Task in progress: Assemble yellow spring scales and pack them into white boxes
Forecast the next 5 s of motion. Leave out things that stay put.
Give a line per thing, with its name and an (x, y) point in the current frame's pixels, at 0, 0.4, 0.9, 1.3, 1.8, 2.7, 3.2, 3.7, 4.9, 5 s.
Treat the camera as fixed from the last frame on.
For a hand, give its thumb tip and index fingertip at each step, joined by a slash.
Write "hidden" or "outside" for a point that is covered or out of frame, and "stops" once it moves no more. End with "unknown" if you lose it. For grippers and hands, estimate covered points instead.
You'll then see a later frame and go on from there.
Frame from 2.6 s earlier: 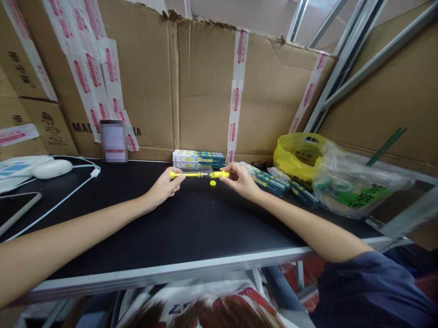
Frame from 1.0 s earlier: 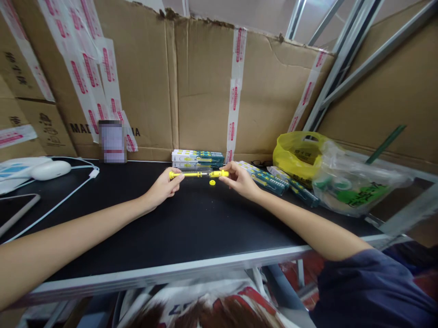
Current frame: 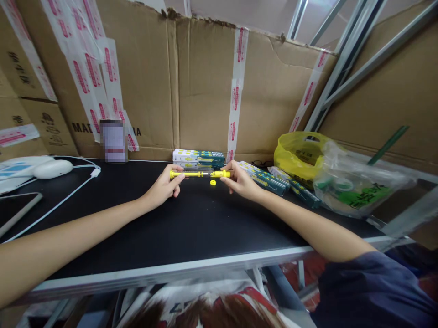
yellow spring scale: (200, 174) (199, 173) (199, 173) (200, 173) (199, 174) (201, 175) (167, 149) (162, 151) (174, 197) (172, 196)
U-shaped wire handle: hidden hidden hidden hidden hidden hidden (170, 185) (167, 182) (205, 185) (203, 190)
left hand: (187, 175)/(182, 172) (184, 173)/(179, 172) (184, 174)/(181, 169) (185, 173)/(180, 170) (185, 174)/(178, 173) (189, 181)/(185, 179) (169, 155)/(167, 155) (165, 151)/(163, 151) (193, 186)/(194, 182) (189, 186)/(192, 182)
right hand: (220, 179)/(224, 173) (220, 178)/(223, 173) (220, 179)/(224, 172) (221, 178)/(224, 172) (220, 179)/(222, 174) (222, 176)/(223, 169) (216, 182)/(210, 177) (176, 183)/(174, 184) (200, 182)/(206, 183) (199, 187)/(205, 189)

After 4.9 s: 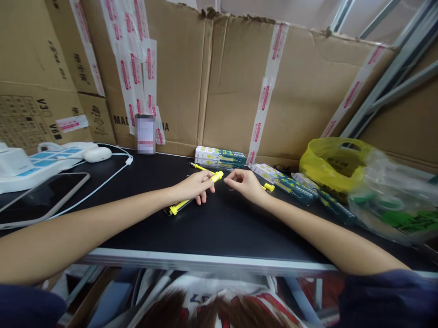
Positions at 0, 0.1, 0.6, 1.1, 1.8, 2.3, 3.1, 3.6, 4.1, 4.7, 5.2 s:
yellow spring scale: (196, 193) (194, 191) (198, 189) (187, 196) (189, 199) (194, 195) (200, 195) (204, 193) (193, 199) (196, 202) (196, 203)
U-shaped wire handle: (228, 185) (226, 190) (221, 190) (226, 203) (227, 192) (226, 188) (230, 196) (231, 197) (242, 213) (229, 186) (230, 185)
left hand: (214, 184)/(215, 181) (210, 184)/(213, 180) (216, 185)/(214, 183) (216, 185)/(209, 189) (218, 186)/(215, 187) (218, 186)/(219, 182) (222, 189)/(215, 194) (221, 190)/(213, 194) (221, 188)/(215, 191) (224, 190)/(216, 193) (224, 190)/(217, 193)
right hand: (223, 181)/(227, 183) (221, 186)/(226, 189) (220, 186)/(222, 192) (236, 211)/(238, 207) (225, 187)/(233, 195) (227, 185)/(225, 184) (228, 190)/(221, 179) (228, 190)/(222, 181) (234, 210)/(237, 202) (231, 176)/(238, 181) (230, 176)/(238, 181)

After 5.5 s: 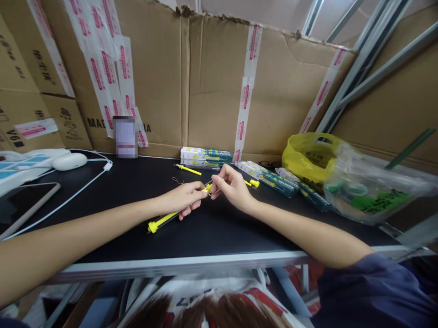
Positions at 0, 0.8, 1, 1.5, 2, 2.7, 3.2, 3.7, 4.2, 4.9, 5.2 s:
yellow spring scale: (181, 209) (182, 204) (183, 205) (184, 203) (183, 202) (187, 188) (192, 193) (230, 167) (238, 167) (231, 173) (241, 163)
U-shaped wire handle: (211, 183) (214, 174) (212, 171) (211, 171) (212, 171) (209, 175) (225, 166) (239, 158) (246, 163) (239, 163) (251, 151)
left hand: (211, 192)/(205, 196) (208, 178)/(203, 188) (206, 175)/(204, 189) (205, 174)/(203, 190) (204, 172)/(203, 191) (200, 171)/(200, 174) (213, 184)/(201, 180) (215, 193)/(207, 196) (208, 204)/(203, 209) (207, 206)/(202, 212) (206, 199)/(200, 205)
right hand: (213, 176)/(221, 180) (205, 182)/(215, 182) (204, 179)/(212, 182) (204, 182)/(214, 179) (208, 180)/(213, 184) (209, 188)/(214, 181) (207, 178)/(206, 182) (242, 148)/(235, 151) (250, 148)/(245, 153) (243, 151)/(238, 156) (253, 142)/(247, 148)

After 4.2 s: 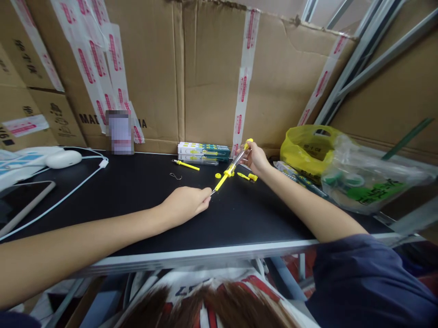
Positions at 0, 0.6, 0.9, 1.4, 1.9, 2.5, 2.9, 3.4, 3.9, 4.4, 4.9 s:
yellow spring scale: (236, 161) (230, 167) (239, 157) (215, 181) (203, 184) (165, 162) (169, 168) (177, 172) (178, 175) stops
U-shaped wire handle: (244, 157) (237, 157) (249, 145) hidden hidden hidden hidden hidden hidden hidden hidden
yellow rod with spring: (188, 165) (188, 165) (188, 165) (188, 165) (188, 165) (188, 165) (201, 154) (213, 166) (200, 165) stops
small yellow nut: (232, 174) (232, 174) (232, 174) (232, 174) (232, 174) (232, 174) (232, 174) (232, 174) (232, 174) (223, 173) (222, 173)
short yellow pin: (243, 176) (243, 176) (243, 176) (243, 176) (243, 176) (243, 176) (243, 176) (243, 176) (243, 176) (228, 174) (229, 174)
yellow end cap: (253, 178) (253, 178) (253, 178) (253, 178) (253, 178) (253, 178) (253, 178) (253, 178) (253, 178) (233, 173) (227, 179)
long white and green box: (267, 170) (267, 170) (267, 170) (267, 170) (267, 170) (267, 170) (267, 170) (267, 170) (267, 170) (267, 170) (269, 154)
left hand: (207, 198)/(202, 203) (206, 200)/(201, 206) (205, 193)/(199, 199) (209, 189)/(210, 185) (204, 176)/(201, 182) (167, 155)/(169, 160) (175, 160)/(175, 164) (184, 165)/(184, 170) (185, 166)/(189, 173) (185, 168)/(188, 172) (186, 167)/(184, 174)
right hand: (248, 142)/(243, 146) (241, 145)/(236, 149) (251, 135)/(245, 142) (222, 149)/(214, 162) unknown

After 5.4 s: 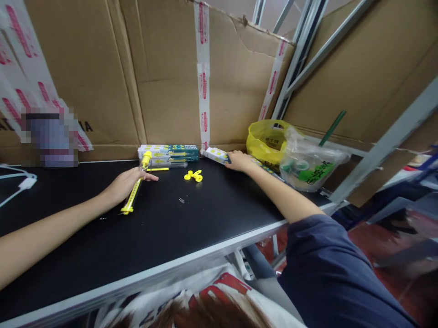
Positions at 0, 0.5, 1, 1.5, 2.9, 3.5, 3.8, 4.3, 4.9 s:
yellow spring scale: (138, 183) (145, 190) (146, 192) (138, 198) (140, 184) (132, 186) (146, 187) (161, 159) (161, 157)
long white and green box: (229, 160) (231, 165) (227, 162) (224, 162) (199, 170) (198, 175) (199, 180) (209, 162) (207, 163)
left hand: (145, 173)/(154, 179) (155, 180)/(153, 188) (160, 183)/(166, 174) (164, 177)/(164, 180) (157, 183)/(157, 178) (157, 186)/(158, 178) (165, 191)/(162, 180) (142, 167)/(140, 164) (140, 158)/(139, 157)
right hand: (224, 164)/(226, 153) (171, 200)/(169, 202) (222, 163)/(224, 156) (220, 164)/(223, 156) (195, 176)/(188, 162) (190, 184)/(183, 168) (190, 189)/(179, 172) (201, 167)/(200, 156) (200, 168)/(197, 156)

